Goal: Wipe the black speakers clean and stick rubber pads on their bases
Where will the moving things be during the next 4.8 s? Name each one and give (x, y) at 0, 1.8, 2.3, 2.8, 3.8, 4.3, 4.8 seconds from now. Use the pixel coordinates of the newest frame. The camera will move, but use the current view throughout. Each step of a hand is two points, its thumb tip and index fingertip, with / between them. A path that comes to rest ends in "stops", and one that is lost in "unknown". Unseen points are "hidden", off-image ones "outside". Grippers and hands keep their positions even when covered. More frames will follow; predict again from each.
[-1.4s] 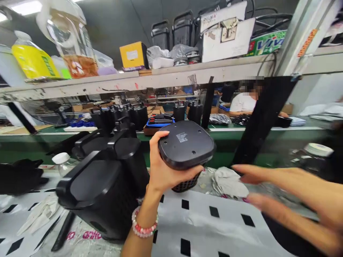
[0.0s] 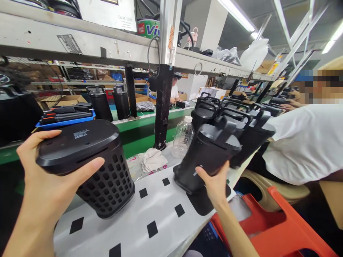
black speaker with handle: (91, 168) hidden (94, 169) (87, 173) (92, 183) (100, 188) (104, 190)
black speaker with handle: (206, 158) (157, 141) stops
black rubber pad: (203, 202) (205, 201) (256, 169) (220, 161) (105, 136) (131, 149) (155, 160)
right hand: (196, 164)/(221, 151) (213, 197)/(215, 198) (260, 174)/(265, 168) unknown

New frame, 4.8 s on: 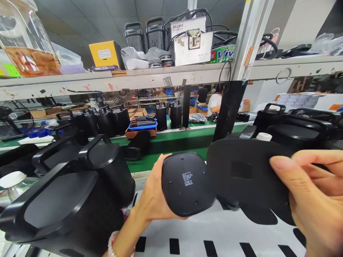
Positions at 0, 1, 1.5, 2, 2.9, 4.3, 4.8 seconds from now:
black speaker with handle: (186, 183) (190, 190) (189, 188) (190, 189) (193, 190) (150, 172) (221, 202)
black rubber pad: (247, 173) (197, 187) (195, 186) (195, 187) (195, 188) (99, 160) hidden
left hand: (190, 212)/(166, 155) (193, 218)/(172, 157) (192, 218)/(170, 158) (194, 218)/(171, 158) (193, 219)/(171, 160) unknown
right hand: (264, 160)/(285, 164) (209, 166)/(217, 176) (207, 166)/(215, 177) (206, 166)/(215, 176) (205, 168)/(213, 177) (210, 179)/(196, 170) unknown

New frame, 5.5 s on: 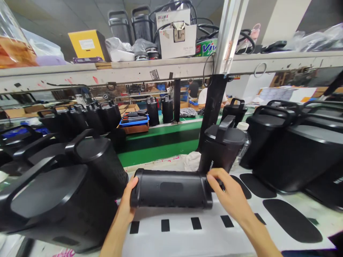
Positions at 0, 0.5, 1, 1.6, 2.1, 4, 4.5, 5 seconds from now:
black speaker with handle: (173, 189) (170, 188) (173, 189) (160, 191) (167, 189) hidden hidden (170, 188)
black speaker with handle: (221, 148) (221, 148) (221, 148) (221, 148) (221, 148) outside outside outside
white cloth: (191, 161) (184, 160) (176, 159) (213, 141) (254, 92) hidden outside (132, 193)
right hand: (207, 173)/(207, 178) (177, 159)/(179, 156) (182, 146)/(182, 151) (235, 116)/(215, 116) (279, 66)/(246, 61) unknown

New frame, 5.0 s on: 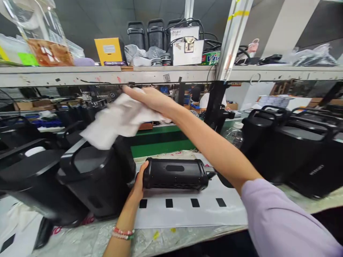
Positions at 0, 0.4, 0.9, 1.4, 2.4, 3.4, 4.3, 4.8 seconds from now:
black speaker with handle: (175, 174) (174, 175) (174, 177) (173, 178) (176, 176) (177, 175) (183, 175) (175, 172)
white cloth: (164, 162) (228, 153) (246, 158) (233, 125) (220, 160) (227, 159) (217, 125) (195, 169)
clear plastic bottle with white cap: (234, 137) (234, 137) (234, 137) (231, 143) (219, 132) (229, 129) (225, 140) (225, 140)
left hand: (148, 163)/(152, 165) (147, 165)/(151, 167) (147, 167)/(149, 169) (146, 169)/(149, 168) (149, 167)/(152, 168) (149, 167)/(152, 168) (148, 164)/(151, 160) (151, 165)/(152, 162)

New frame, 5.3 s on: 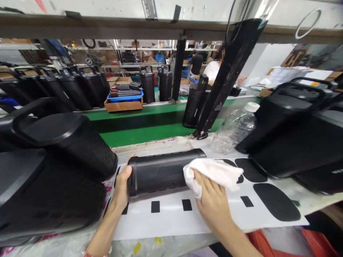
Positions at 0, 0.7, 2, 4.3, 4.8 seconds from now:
black speaker with handle: (165, 173) hidden (176, 169) (215, 189) (188, 179)
white cloth: (212, 173) (221, 167) (212, 156) (290, 155) (227, 110)
right hand: (202, 189)/(191, 171) (214, 169)/(210, 159) (214, 150)/(211, 147) (276, 150)/(260, 150) (222, 105)/(222, 130)

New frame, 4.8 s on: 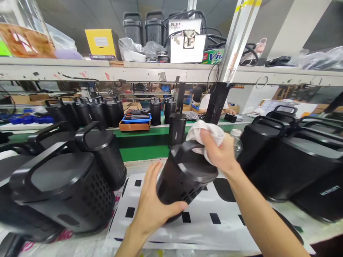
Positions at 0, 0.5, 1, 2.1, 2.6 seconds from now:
black speaker with handle: (185, 178) (188, 177) (189, 176) (165, 179) (167, 182)
white cloth: (204, 134) (203, 131) (206, 133) (208, 177) (208, 179)
left hand: (180, 201)/(160, 165) (187, 206)/(168, 161) (185, 201)/(169, 162) (172, 181)/(139, 153) (171, 184)/(140, 155)
right hand: (200, 132)/(204, 146) (206, 119)/(205, 125) (210, 123)/(202, 126) (195, 181)/(187, 171) (212, 172)/(208, 186)

